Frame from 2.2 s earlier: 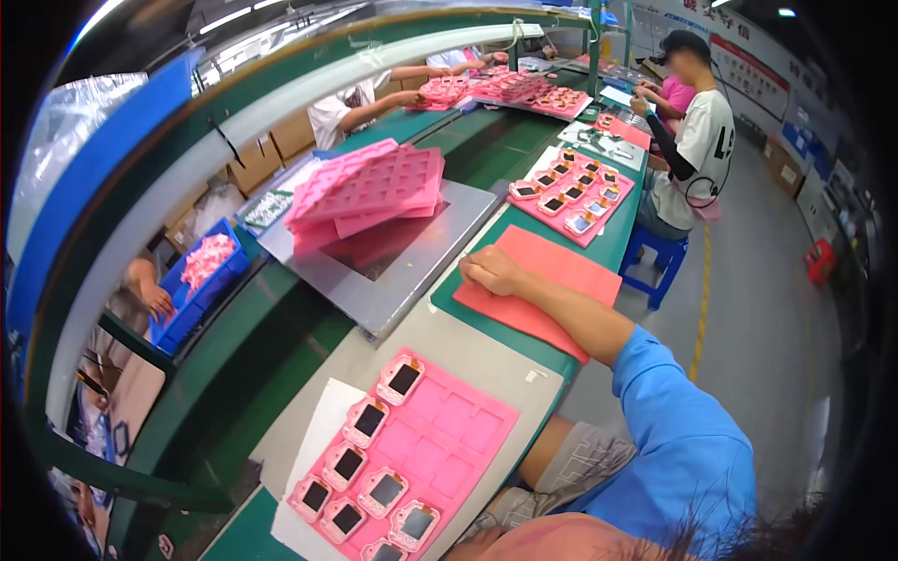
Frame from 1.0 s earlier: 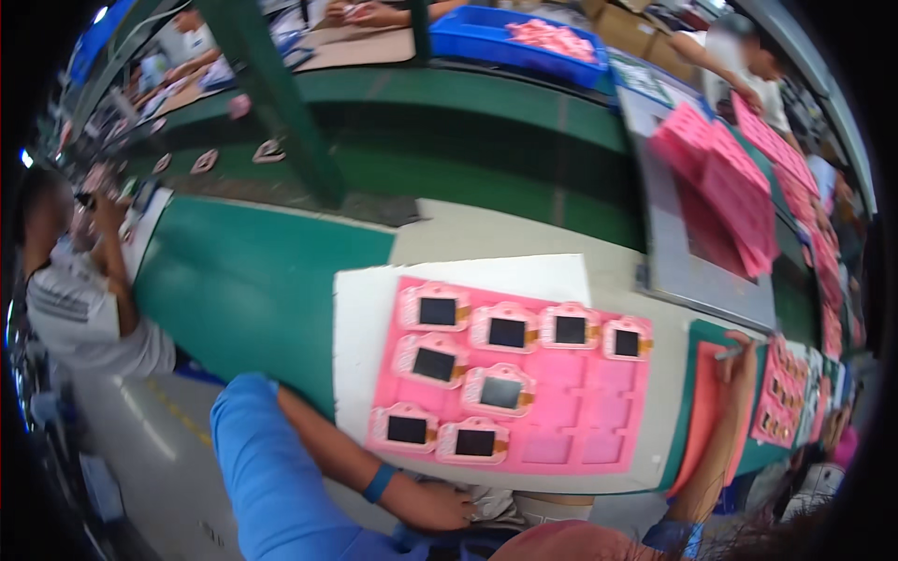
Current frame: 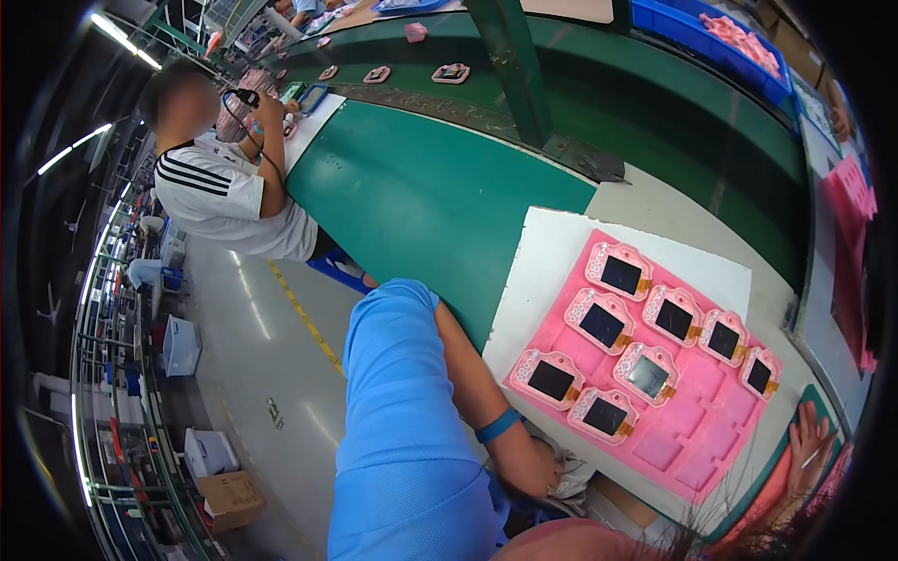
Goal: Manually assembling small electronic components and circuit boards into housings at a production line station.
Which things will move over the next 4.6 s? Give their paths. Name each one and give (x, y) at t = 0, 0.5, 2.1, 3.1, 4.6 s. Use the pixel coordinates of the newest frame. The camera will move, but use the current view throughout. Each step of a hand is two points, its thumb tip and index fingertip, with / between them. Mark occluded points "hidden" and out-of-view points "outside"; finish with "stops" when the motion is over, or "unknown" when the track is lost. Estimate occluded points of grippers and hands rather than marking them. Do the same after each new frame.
left hand: (522, 483)/(529, 485) (522, 484)/(529, 485) (519, 485)/(525, 486) (499, 477)/(520, 484) (528, 492)/(550, 495)
right hand: (831, 436)/(820, 424) (822, 440)/(814, 422) (819, 435)/(813, 409) (829, 408)/(830, 385) (800, 489)/(797, 495)

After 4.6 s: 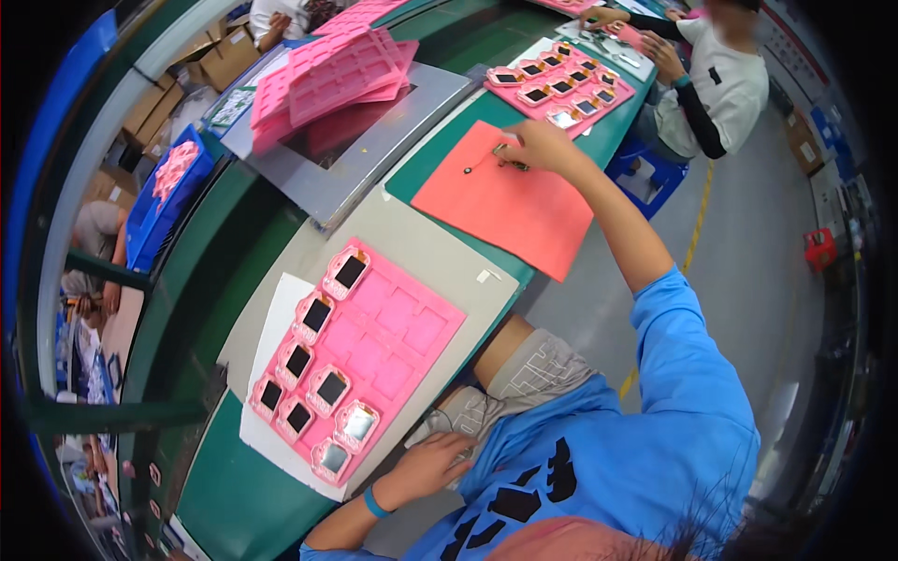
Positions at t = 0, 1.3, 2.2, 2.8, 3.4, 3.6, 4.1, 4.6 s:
green circuit board with battery: (511, 157) (429, 421) (385, 379) (393, 375) (408, 397) (412, 400) (412, 402) (420, 405)
pink housing with screen: (358, 422) (358, 422) (414, 378) (419, 376) (416, 377) (419, 380) (424, 384) (431, 389)
left hand: (468, 463)/(477, 441) (435, 425)/(433, 426) (414, 376)/(402, 369) (417, 374)/(403, 366) (413, 400)/(413, 388) (419, 400)/(417, 384) (429, 400)/(421, 386) (435, 404)/(430, 396)
right hand: (503, 151)/(513, 150) (445, 402)/(447, 407) (462, 384)/(466, 406) (447, 392)/(457, 413) (453, 390)/(462, 410) (456, 394)/(464, 409) (464, 395)/(471, 404) (468, 395)/(479, 404)

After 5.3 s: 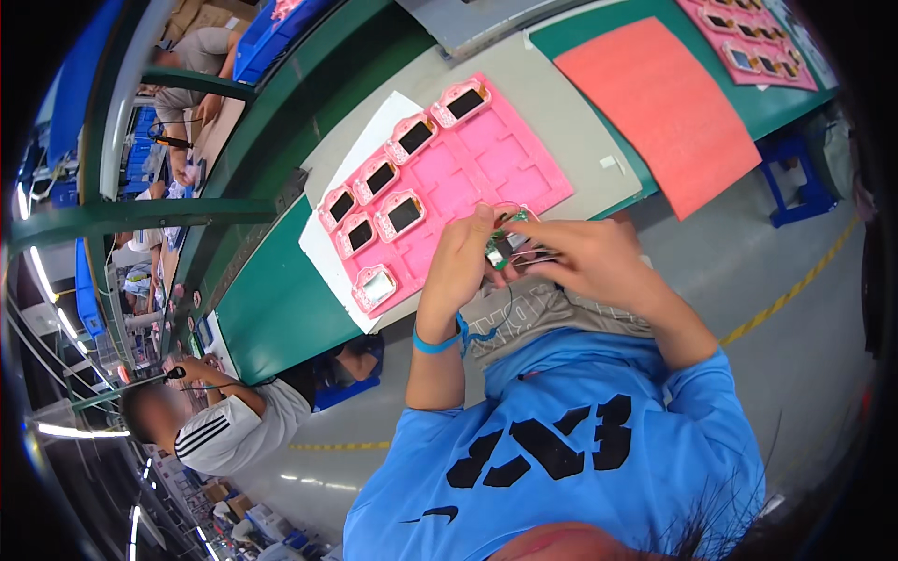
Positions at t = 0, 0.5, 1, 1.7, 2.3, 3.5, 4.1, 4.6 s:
metal tweezers: (533, 255) hidden hidden hidden hidden (527, 46) (511, 37) (504, 36)
green circuit board with battery: (504, 247) (459, 279) (449, 246) (322, 96) (344, 74) (338, 42) stops
pink housing with screen: (514, 231) (488, 253) (475, 238) (336, 95) (347, 74) (338, 42) stops
left hand: (494, 208)/(518, 212) (516, 258)/(469, 210) (508, 251)/(479, 221) (475, 252)/(460, 221) (486, 252)/(480, 231) (499, 262)/(504, 221) (503, 278)/(519, 229) (502, 285)/(519, 236)
right hand: (544, 259)/(522, 226) (537, 240)/(512, 221) (536, 228)/(509, 209) (383, 104)/(376, 88) (370, 80)/(367, 62) (518, 54)/(544, 56) (503, 42)/(524, 46) (495, 46)/(518, 48)

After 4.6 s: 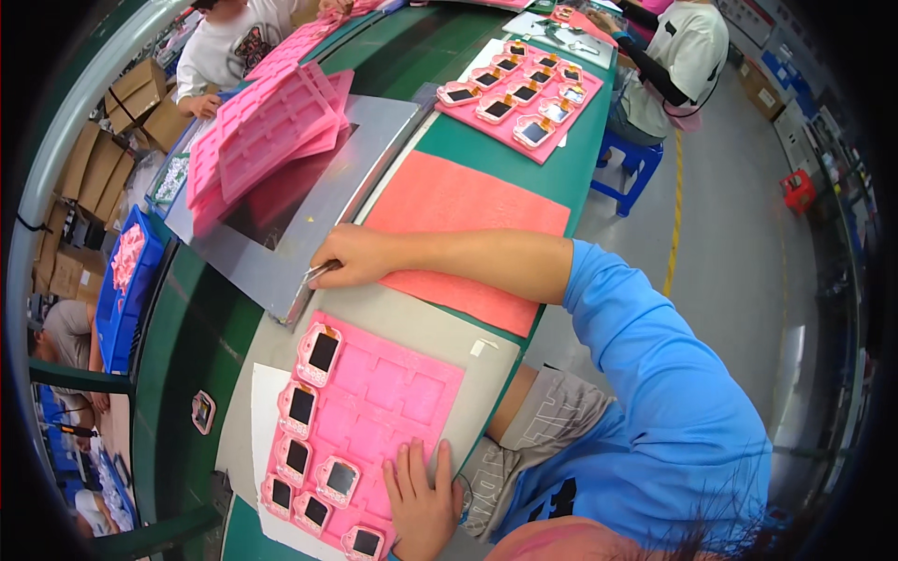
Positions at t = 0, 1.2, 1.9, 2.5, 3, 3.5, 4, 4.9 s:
green circuit board with battery: hidden hidden hidden hidden hidden hidden (478, 219) (519, 337)
pink housing with screen: (338, 478) (338, 478) (338, 478) (338, 478) (338, 478) (338, 478) (338, 478) (410, 438)
left hand: (456, 488)/(442, 448) (457, 492)/(442, 450) (456, 490)/(441, 446) (458, 487)/(441, 445) (456, 485)/(441, 445) (462, 487)/(448, 447) (459, 487)/(444, 445) (438, 454)/(424, 444)
right hand: (318, 288)/(339, 276) (322, 288)/(340, 286) (322, 287)/(340, 287) (323, 288)/(340, 289) (316, 278)/(338, 289) (316, 272)/(340, 286) (337, 306)/(321, 296) (521, 313)/(516, 312)

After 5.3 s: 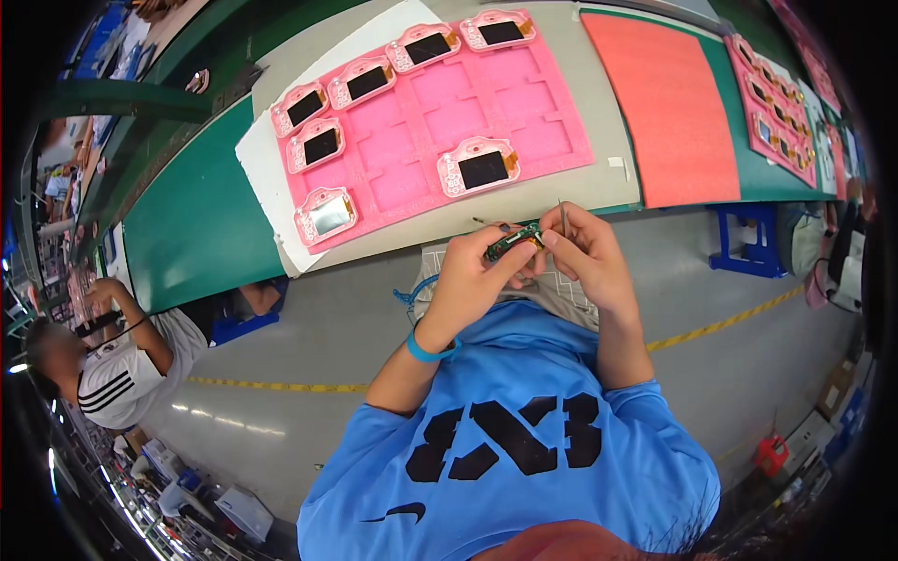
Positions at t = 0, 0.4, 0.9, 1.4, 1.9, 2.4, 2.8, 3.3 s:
metal tweezers: (564, 222) (555, 231) (562, 208) (523, 194) (516, 195) (513, 190) (516, 191) (506, 211)
green circuit board with battery: (514, 241) (498, 259) (483, 150) (468, 157) (467, 155) (465, 156) (446, 180) (458, 204)
pink housing with screen: (478, 167) (478, 167) (498, 164) (494, 174) (495, 171) (494, 173) (485, 173) (481, 183)
left hand: (531, 253)/(535, 247) (520, 273)/(515, 286) (508, 167)/(485, 165) (494, 173)/(480, 147) (495, 170)/(483, 156) (491, 175)/(479, 149) (465, 193)/(458, 178) (476, 207)/(478, 201)
right hand: (545, 236)/(541, 228) (529, 259)/(530, 250) (559, 208)/(532, 217) (529, 203)/(506, 232) (525, 203)/(503, 228) (522, 200)/(504, 226) (525, 200)/(506, 228) (519, 228)/(507, 237)

